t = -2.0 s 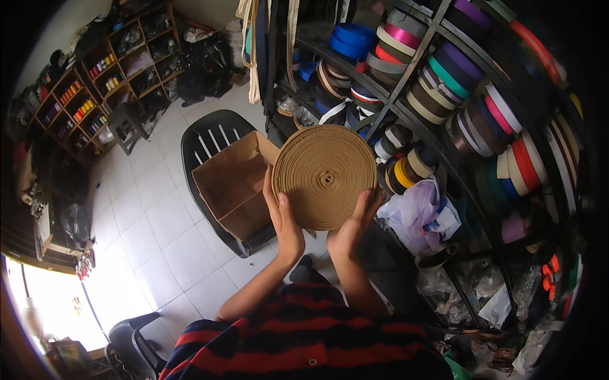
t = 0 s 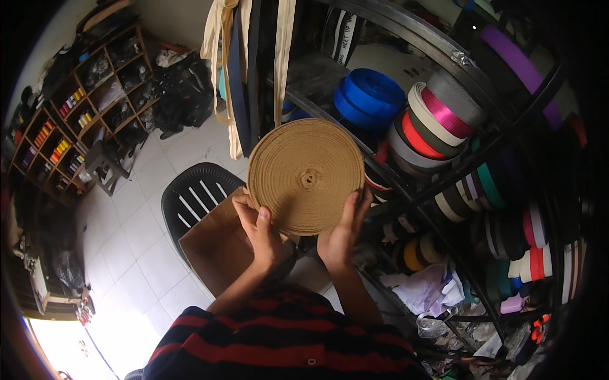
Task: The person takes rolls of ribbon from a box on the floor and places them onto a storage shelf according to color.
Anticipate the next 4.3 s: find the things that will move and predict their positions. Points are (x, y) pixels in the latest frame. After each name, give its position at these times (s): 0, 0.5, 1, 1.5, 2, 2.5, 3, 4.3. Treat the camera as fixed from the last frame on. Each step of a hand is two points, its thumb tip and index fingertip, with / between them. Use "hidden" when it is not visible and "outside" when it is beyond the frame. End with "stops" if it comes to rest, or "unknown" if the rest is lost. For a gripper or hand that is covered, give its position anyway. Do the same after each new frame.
tan webbing roll: (306, 177) (234, 166) (245, 161) (316, 100) (370, 95) (375, 106) (371, 110) (377, 111)
blue webbing roll: (373, 92) (373, 92) (375, 95) (379, 67) (382, 60) (382, 73) (379, 83) (387, 92)
left hand: (260, 206)/(256, 200) (207, 181)/(204, 185) (215, 166)/(209, 171) (288, 85)/(275, 90) (343, 58)/(330, 61) (339, 68)/(343, 73) (334, 67)/(345, 70) (380, 312)/(388, 304)
right hand: (360, 196)/(359, 180) (328, 105)/(345, 87) (355, 93)/(374, 71) (359, 66)/(373, 41) (359, 59)/(368, 28) (359, 72)/(374, 45) (352, 77)/(369, 60) (389, 363)/(400, 356)

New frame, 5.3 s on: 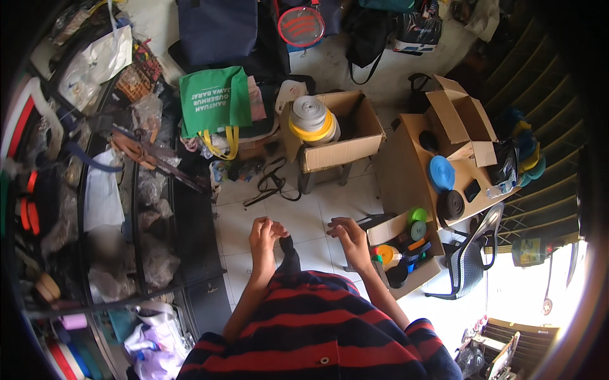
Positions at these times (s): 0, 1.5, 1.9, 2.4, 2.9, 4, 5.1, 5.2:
large grey webbing roll: (307, 108) (306, 116) (298, 97) (276, 100) (185, 123) (160, 221) (183, 282) (196, 308)
left hand: (267, 221)/(273, 223) (295, 127)/(284, 129) (292, 108)/(282, 107) (279, 104)/(261, 101) (195, 137)/(172, 131) (178, 252)/(165, 257) (182, 301)/(182, 303) (192, 326)/(192, 325)
right hand: (338, 227)/(333, 223) (311, 116)/(318, 113) (306, 99)/(306, 96) (299, 99)/(296, 104) (215, 115)/(207, 106) (170, 222)/(159, 223) (170, 285)/(172, 282) (182, 309)/(182, 308)

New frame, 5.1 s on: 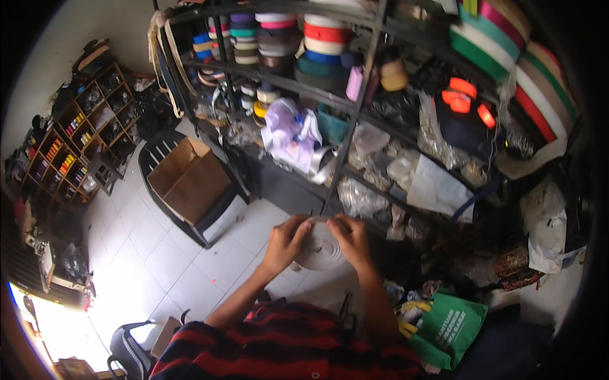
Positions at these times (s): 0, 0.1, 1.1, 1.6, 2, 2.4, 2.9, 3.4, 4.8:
large grey webbing roll: (319, 244) (296, 238) (263, 165) (322, 136) (342, 124) (369, 75) (343, 42) (330, 2) outside
left hand: (308, 224)/(308, 219) (284, 214)/(286, 211) (226, 152)/(242, 149) (287, 120)/(297, 115) (314, 105)/(322, 99) (340, 61)/(350, 60) (334, 36)/(348, 31) outside outside
right hand: (328, 225)/(329, 225) (302, 218)/(304, 216) (283, 169)/(288, 165) (326, 149)/(339, 142) (324, 166)/(337, 154) (340, 125)/(346, 105) (356, 85)/(351, 66) (397, 44)/(385, 13) unknown

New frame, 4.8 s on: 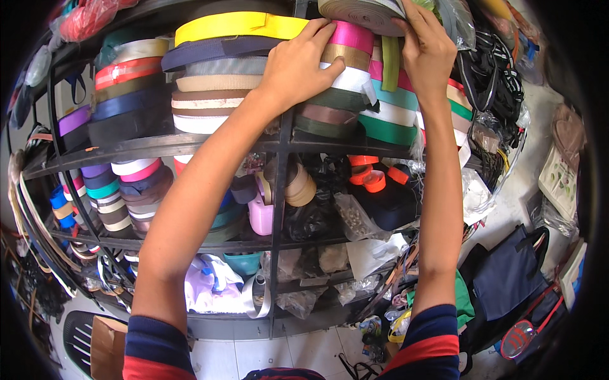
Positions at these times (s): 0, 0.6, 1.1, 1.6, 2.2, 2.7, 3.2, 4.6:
large grey webbing roll: (364, 11) (335, 10) (341, 11) hidden hidden hidden hidden hidden
left hand: (341, 59)/(334, 25) (343, 64)/(333, 29) (319, 72)/(316, 34) (281, 289)/(294, 240) outside outside/(452, 372) outside/(436, 372) outside/(436, 376)
right hand: (405, 24)/outside (378, 35)/(368, 0) (380, 75)/(374, 40) (401, 331)/(419, 305) outside outside outside outside

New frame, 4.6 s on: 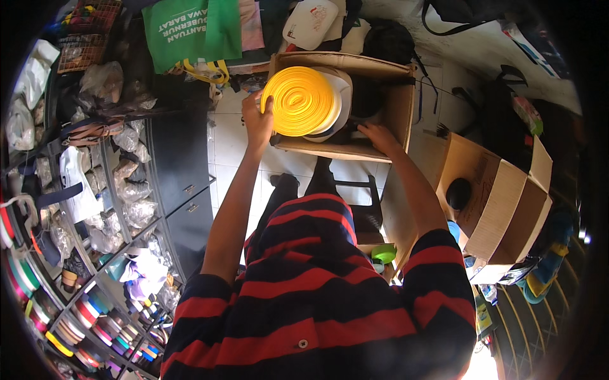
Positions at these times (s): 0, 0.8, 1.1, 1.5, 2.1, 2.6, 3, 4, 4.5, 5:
yellow webbing roll: (298, 101) (302, 104) (293, 112) (214, 151) (158, 305) (162, 361) (163, 359) (165, 363) (161, 353) (159, 351)
left hand: (271, 98)/(262, 90) (288, 100)/(272, 97) (268, 113)/(256, 105) (174, 183)/(173, 161) (172, 329)/(163, 328) (174, 368)/(176, 368) (174, 367)/(175, 367) (173, 370)/(172, 369) (161, 357)/(165, 357) (163, 353)/(166, 357)
right hand: (374, 136)/(361, 128) (328, 95)/(339, 84) (319, 97)/(321, 88) (232, 137)/(230, 117) (146, 287)/(145, 283) (155, 356)/(142, 343) (150, 350)/(145, 345) (159, 347)/(158, 347) (170, 345)/(169, 344) (172, 341)/(172, 341)

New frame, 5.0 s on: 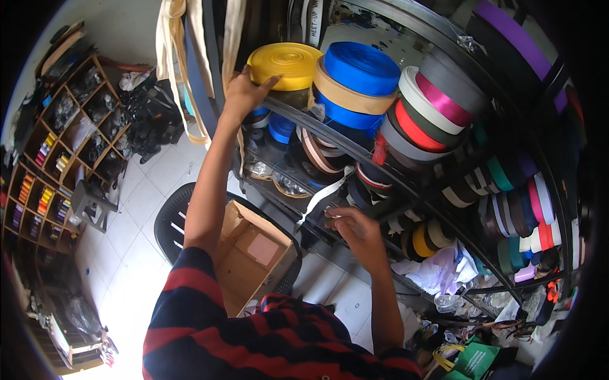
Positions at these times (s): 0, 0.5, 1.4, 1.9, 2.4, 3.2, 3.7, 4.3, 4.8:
left hand: (276, 75)/(248, 59) (268, 88)/(263, 75) outside outside outside outside outside unknown
right hand: (338, 222)/(333, 214) (371, 255)/(364, 246) outside outside outside outside outside unknown

